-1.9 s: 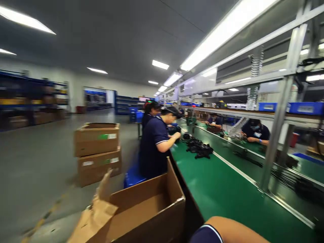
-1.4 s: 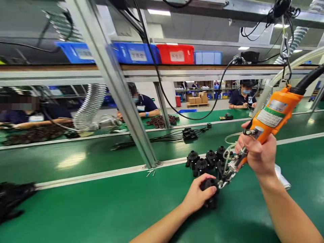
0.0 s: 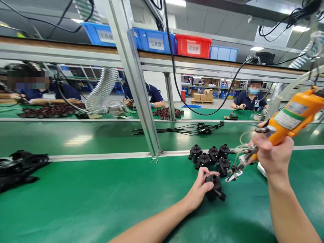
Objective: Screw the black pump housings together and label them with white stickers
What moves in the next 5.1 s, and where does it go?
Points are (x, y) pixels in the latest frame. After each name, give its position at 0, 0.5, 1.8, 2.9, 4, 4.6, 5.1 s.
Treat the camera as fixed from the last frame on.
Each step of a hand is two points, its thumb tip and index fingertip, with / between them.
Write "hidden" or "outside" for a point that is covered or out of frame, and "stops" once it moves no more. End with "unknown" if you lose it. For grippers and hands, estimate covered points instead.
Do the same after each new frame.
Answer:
orange electric screwdriver: (278, 127) (276, 126) (276, 132) hidden (267, 130) (261, 127) (278, 126)
left hand: (218, 187)/(210, 178) (224, 194)/(219, 178) (223, 202)/(209, 181) (224, 192)/(218, 171) (218, 186)/(210, 169) (223, 188)/(213, 175) (225, 190)/(218, 175)

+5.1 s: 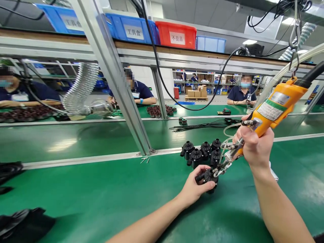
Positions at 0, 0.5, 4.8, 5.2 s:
orange electric screwdriver: (264, 118) (249, 119) (255, 119) (243, 123)
black pump housing: (209, 180) (209, 179) (165, 157) (165, 157)
black pump housing: (26, 225) (26, 225) (208, 180) (209, 184)
right hand: (240, 130)/(246, 121) (225, 129)/(235, 132) (229, 131)/(237, 132) (220, 133)/(231, 140)

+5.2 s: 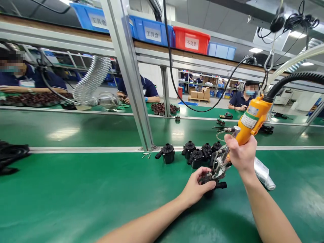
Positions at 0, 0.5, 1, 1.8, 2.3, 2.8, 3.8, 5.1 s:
orange electric screwdriver: (247, 128) (256, 128) (266, 128) (272, 127) (282, 125) (267, 126) (286, 136) (272, 125)
black pump housing: (209, 184) (212, 187) (212, 188) (210, 185) (212, 186) (212, 186) (174, 170) (163, 163)
black pump housing: hidden hidden hidden hidden hidden hidden outside (215, 181)
left hand: (218, 185)/(212, 176) (216, 186)/(208, 172) (218, 191)/(214, 169) (215, 185)/(203, 175) (218, 192)/(214, 175) (220, 192)/(215, 177) (175, 169)/(175, 159) (218, 182)/(215, 171)

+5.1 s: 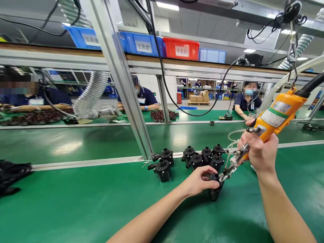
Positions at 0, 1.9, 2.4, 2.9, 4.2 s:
orange electric screwdriver: (267, 125) (265, 125) (259, 125) (252, 125) (265, 126)
left hand: (219, 187)/(217, 176) (221, 193)/(214, 178) (222, 194)/(214, 178) stops

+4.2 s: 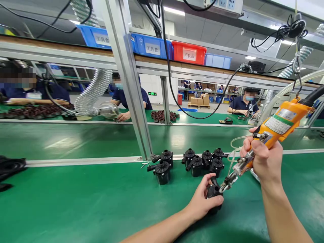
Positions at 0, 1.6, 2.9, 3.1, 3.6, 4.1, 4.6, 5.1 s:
orange electric screwdriver: (271, 132) (265, 131) (242, 129) stops
black pump housing: (214, 198) (216, 190) (213, 184) stops
sheet of white stickers: (256, 175) (256, 175) (256, 175) (256, 175) (277, 175) (276, 178) (274, 178) (271, 178)
left hand: (223, 201)/(217, 177) (221, 192)/(216, 179) (244, 215)/(247, 207) (251, 176)/(248, 169) (251, 159)/(244, 151) (258, 166)/(254, 157) (256, 162)/(254, 163) (254, 160)/(252, 165)
right hand: (250, 141)/(253, 134) (243, 137)/(248, 135) (249, 139)/(253, 135) (267, 155)/(267, 154) (261, 165)/(258, 158) (263, 163)/(262, 159) (261, 162)/(260, 163) (261, 160)/(260, 162)

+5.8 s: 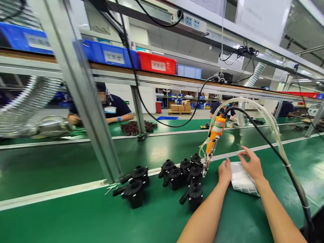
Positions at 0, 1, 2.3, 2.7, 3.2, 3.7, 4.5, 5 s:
black pump housing: (195, 195) (182, 217) (185, 217) (187, 231) outside stops
black pump housing: (195, 175) (195, 175) (195, 175) (195, 175) (192, 181) (181, 212) (179, 208) (179, 208)
small white sticker: hidden (195, 176) (187, 222) hidden hidden hidden hidden hidden
left hand: (228, 159)/(231, 165) outside/(185, 200) outside/(188, 200) outside/(200, 227) (184, 235)/(181, 199) (189, 239)/(183, 194) (187, 232)/(178, 194) (186, 234)/(178, 196)
right hand: (239, 156)/(240, 148) (190, 205)/(198, 179) (190, 215)/(193, 187) (199, 208)/(197, 180) (196, 189)/(200, 169) (191, 201)/(194, 186) (187, 205)/(189, 214) (189, 200)/(193, 190)

